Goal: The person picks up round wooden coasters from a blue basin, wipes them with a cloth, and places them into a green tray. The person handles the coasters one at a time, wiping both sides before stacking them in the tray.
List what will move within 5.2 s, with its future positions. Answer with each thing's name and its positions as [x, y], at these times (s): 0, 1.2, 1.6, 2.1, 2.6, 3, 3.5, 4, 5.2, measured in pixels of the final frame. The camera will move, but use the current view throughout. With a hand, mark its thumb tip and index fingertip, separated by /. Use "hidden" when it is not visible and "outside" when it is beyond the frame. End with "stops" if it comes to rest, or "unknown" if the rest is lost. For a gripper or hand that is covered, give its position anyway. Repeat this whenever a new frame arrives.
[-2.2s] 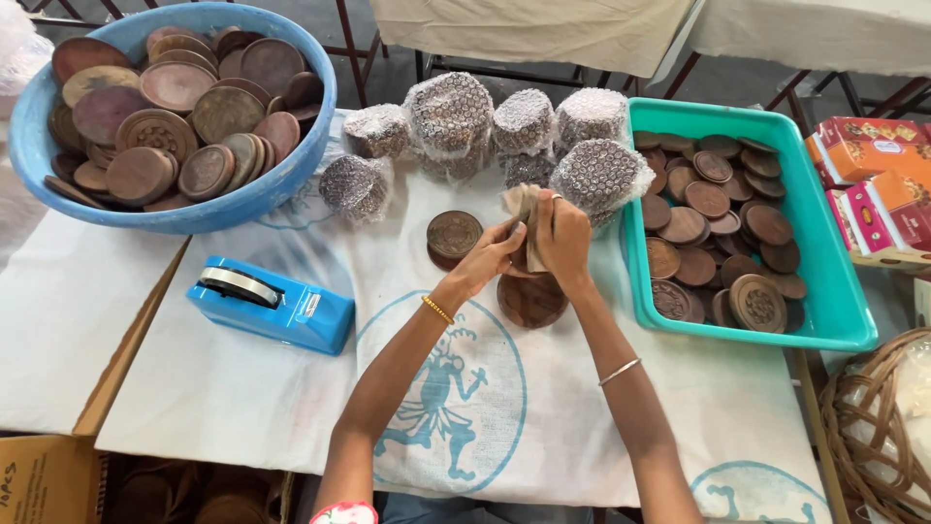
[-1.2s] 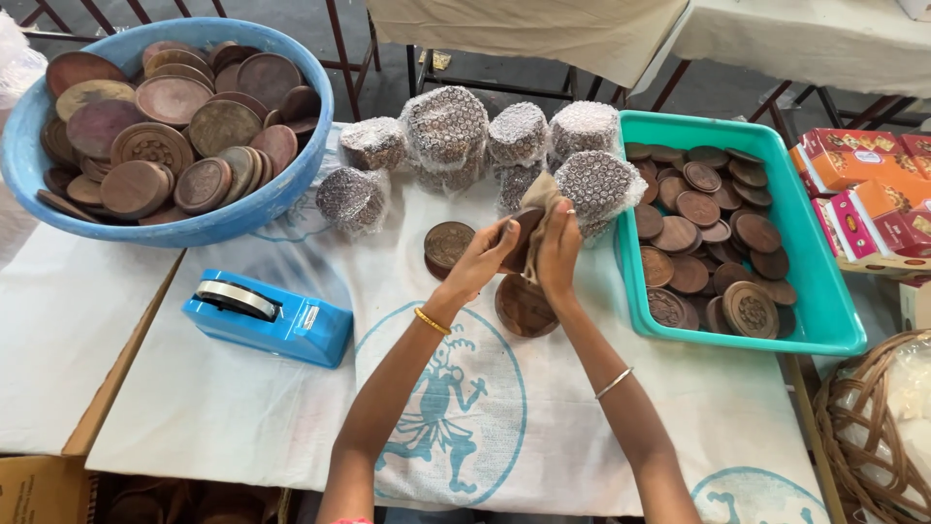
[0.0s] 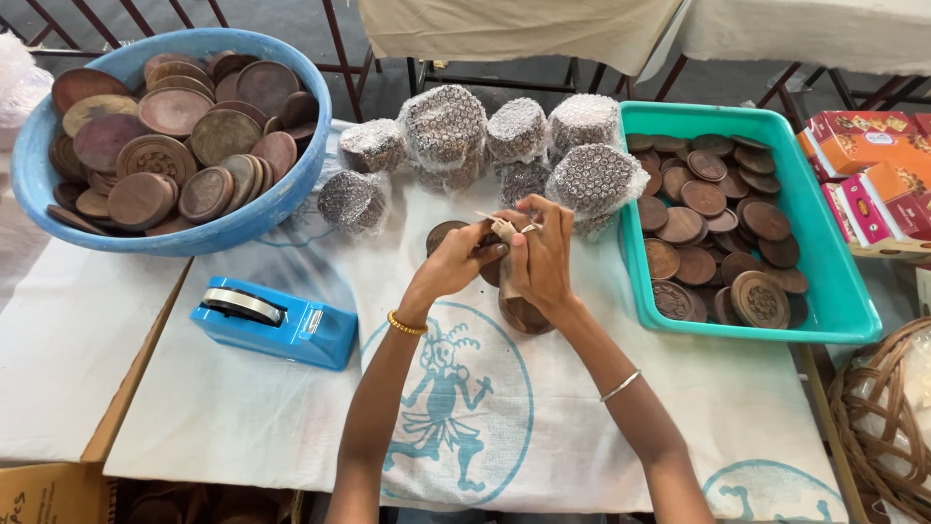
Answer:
beige wiping cloth: [508, 233] [510, 236] [521, 227] [508, 241] [510, 234] [512, 235] [519, 234] [519, 230] [451, 226]
dark brown wooden coaster: [495, 250] [487, 226] [500, 202] [495, 225] [493, 219] [497, 215] [503, 214] [499, 212] [479, 221]
left hand: [505, 248]/[502, 233] [490, 222]/[496, 206] [489, 197]/[488, 184] [504, 227]/[502, 204] [488, 222]/[492, 209] [493, 216]/[496, 205] [496, 211]/[493, 200] [480, 203]/[481, 194] [440, 197]/[492, 182]
right hand: [515, 230]/[504, 215] [522, 219]/[516, 196] [530, 216]/[528, 205] [520, 222]/[517, 219] [517, 222]/[515, 209] [519, 224]/[517, 205] [533, 220]/[525, 210] [523, 234]/[536, 203] [481, 266]/[465, 226]

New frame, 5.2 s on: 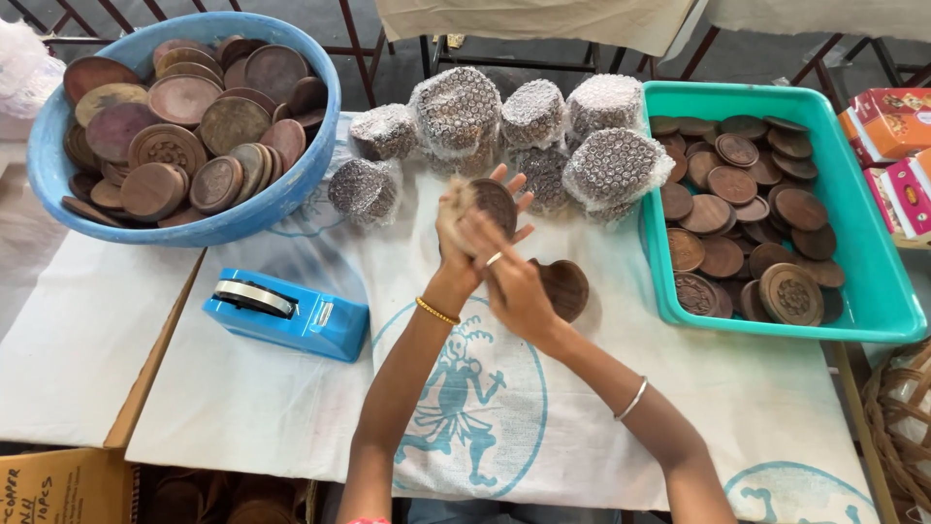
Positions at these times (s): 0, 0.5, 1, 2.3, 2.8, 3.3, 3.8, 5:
beige wiping cloth: [460, 215] [496, 185] [481, 204] [496, 190] [481, 186] [497, 192] [488, 198] [480, 205]
dark brown wooden coaster: [490, 210] [485, 222] [466, 209] [478, 219] [479, 220] [480, 221] [470, 212] hidden
left hand: [449, 185]/[503, 168] [467, 182]/[516, 173] [445, 175]/[493, 163] [468, 188]/[509, 181] [469, 193]/[511, 184] [472, 188]/[510, 180] [460, 181]/[502, 165] [461, 180]/[512, 168]
right hand: [491, 256]/[474, 215] [504, 240]/[489, 206] [492, 246]/[486, 211] [491, 225]/[507, 176] [485, 222]/[497, 173] [494, 227]/[507, 180] [479, 247]/[500, 194] [475, 246]/[502, 189]

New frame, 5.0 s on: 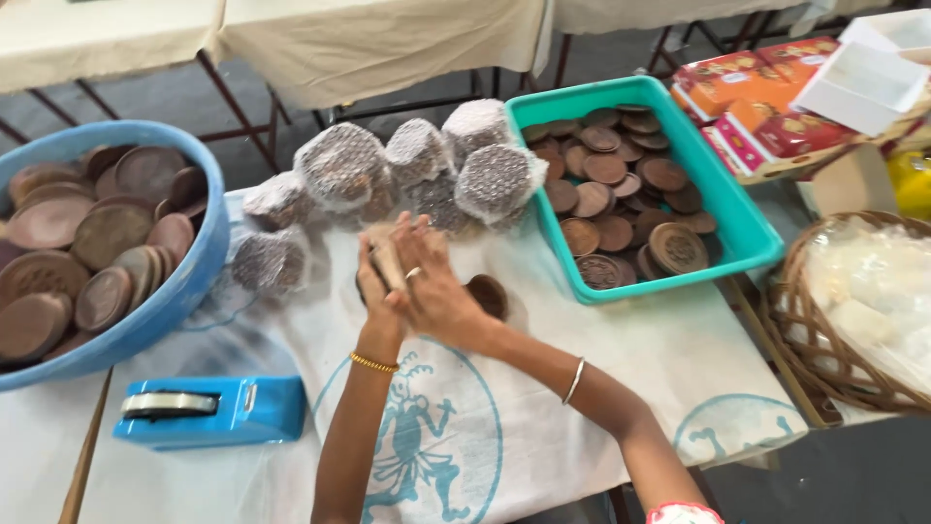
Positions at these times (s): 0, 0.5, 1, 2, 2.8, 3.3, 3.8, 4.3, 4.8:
beige wiping cloth: [384, 253] [381, 250] [421, 274] [410, 286] [399, 283] [396, 264] [410, 260] [414, 266] [453, 215]
dark brown wooden coaster: hidden hidden [393, 320] hidden [390, 363] [382, 326] [388, 325] [394, 337] [418, 338]
left hand: [362, 235]/[408, 213] [372, 241]/[404, 213] [353, 286]/[375, 257] [350, 283]/[384, 251] [324, 292]/[389, 240] [326, 284]/[390, 250] [332, 286]/[391, 247] [338, 283]/[391, 240] [405, 246]/[414, 224]
right hand: [389, 292]/[401, 234] [390, 283]/[392, 231] [396, 307]/[373, 274] [376, 359]/[373, 286] [380, 363]/[369, 293] [387, 340]/[377, 265] [392, 337]/[401, 250] [391, 345]/[402, 259] [468, 219]/[461, 171]

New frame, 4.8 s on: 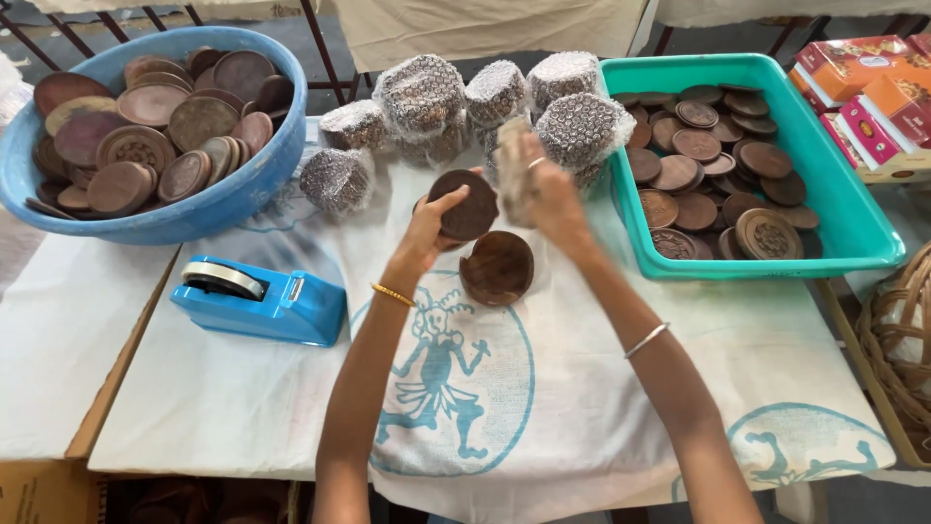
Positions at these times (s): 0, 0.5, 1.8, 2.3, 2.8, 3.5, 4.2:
beige wiping cloth: [514, 172] [564, 169] [540, 270] [539, 272] [543, 202] [525, 135] [495, 152]
dark brown wooden coaster: [463, 205] [496, 265] [487, 266] [512, 254] stops
olive-brown carved wooden coaster: [430, 214] [430, 214] [430, 214] [451, 219] [448, 219] [490, 174] [495, 183]
round wooden coaster holder: [498, 268] [498, 268] [487, 288] [491, 285] [514, 263] stops
left hand: [464, 189]/[475, 175] [499, 274]/[491, 240] [483, 266]/[487, 252] [451, 228]/[440, 206] [461, 242]/[430, 181] [461, 160]/[499, 165] [462, 158]/[522, 146]
right hand: [527, 177]/[528, 130] [582, 170]/[575, 126] [512, 249]/[524, 240] [508, 260]/[526, 243] [546, 202]/[544, 162] [483, 204]/[493, 138] [483, 199]/[485, 148]

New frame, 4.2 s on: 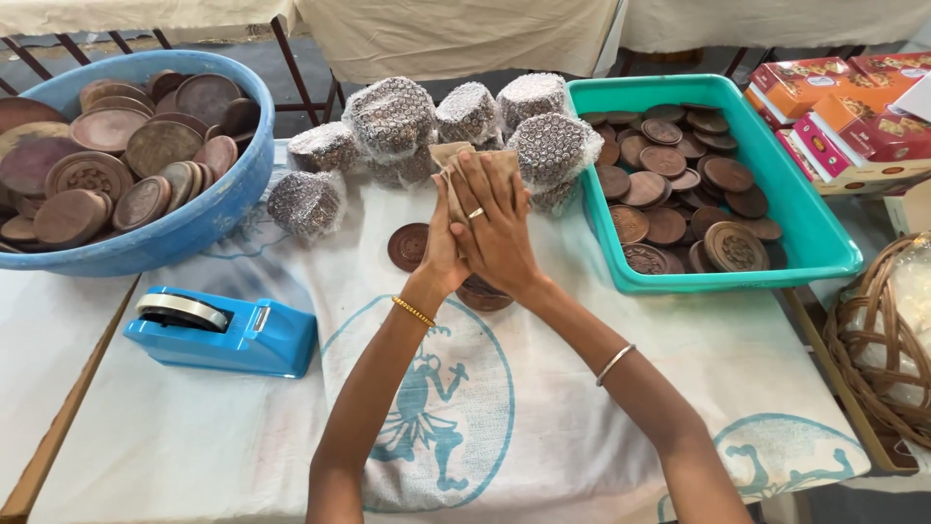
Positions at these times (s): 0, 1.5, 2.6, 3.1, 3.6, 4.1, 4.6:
beige wiping cloth: [465, 172] [476, 172] [480, 192] [468, 208] [498, 207] [464, 205] [499, 189]
olive-brown carved wooden coaster: [465, 204] hidden [481, 228] [487, 233] [493, 238] stops
left hand: [432, 179]/[493, 164] [484, 195]/[506, 188] [455, 187]/[513, 201] [452, 182]/[511, 190] [448, 191]/[522, 218] [456, 192]/[501, 187] [447, 186]/[524, 204]
right hand: [455, 219]/[455, 168] [488, 196]/[488, 151] [496, 188]/[483, 180] [453, 235]/[449, 202] [495, 200]/[490, 197] [463, 236]/[443, 205] [518, 184]/[498, 171]

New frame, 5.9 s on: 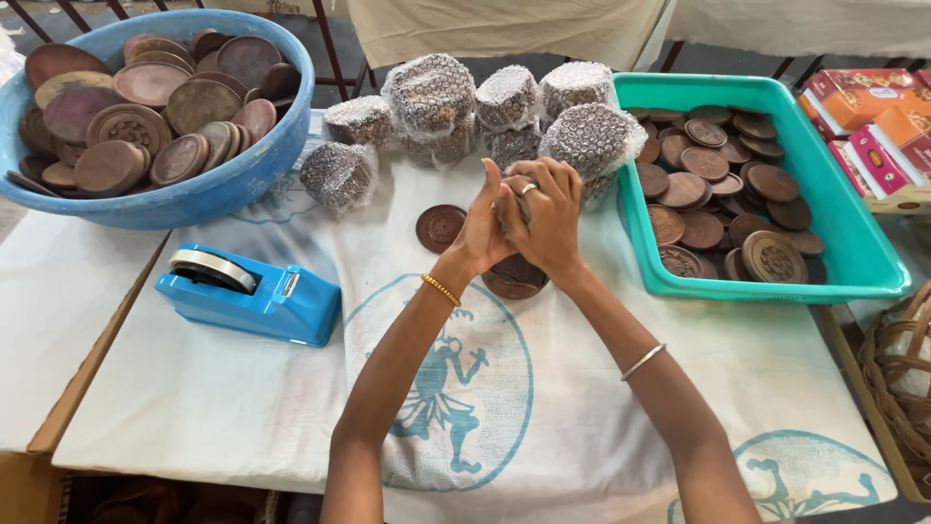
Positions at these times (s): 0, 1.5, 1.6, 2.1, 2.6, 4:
beige wiping cloth: [515, 192] [525, 185] [551, 168] [510, 187] [555, 174] [532, 155]
olive-brown carved wooden coaster: [509, 213] [532, 223] [539, 212] [537, 212] [534, 211] [523, 216]
left hand: [479, 161]/[548, 175] [487, 170]/[557, 194] [480, 169]/[556, 184] [481, 161]/[537, 166] [541, 206]/[547, 188] [496, 166]/[548, 167]
right hand: [503, 192]/[507, 185] [531, 171]/[526, 176] [564, 151]/[548, 164] [509, 210]/[502, 170] [569, 166]/[552, 163] [547, 183]/[536, 153]

